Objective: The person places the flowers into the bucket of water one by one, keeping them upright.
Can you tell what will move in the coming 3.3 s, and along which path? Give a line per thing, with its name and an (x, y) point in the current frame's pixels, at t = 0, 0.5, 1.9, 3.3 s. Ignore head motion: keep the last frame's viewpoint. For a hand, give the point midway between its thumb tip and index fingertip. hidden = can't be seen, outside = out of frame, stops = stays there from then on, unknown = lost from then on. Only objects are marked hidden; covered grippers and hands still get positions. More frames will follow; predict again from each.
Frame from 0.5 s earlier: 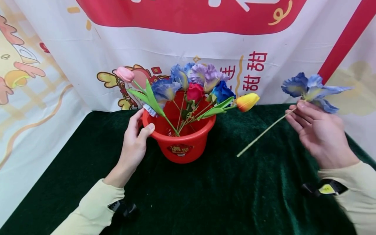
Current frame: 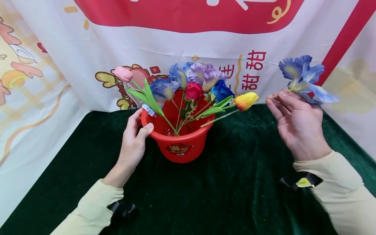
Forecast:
blue iris flower with long stem: (298, 85) (296, 84) (267, 90) (226, 101)
right hand: (281, 90) (272, 88) (245, 90) (217, 118)

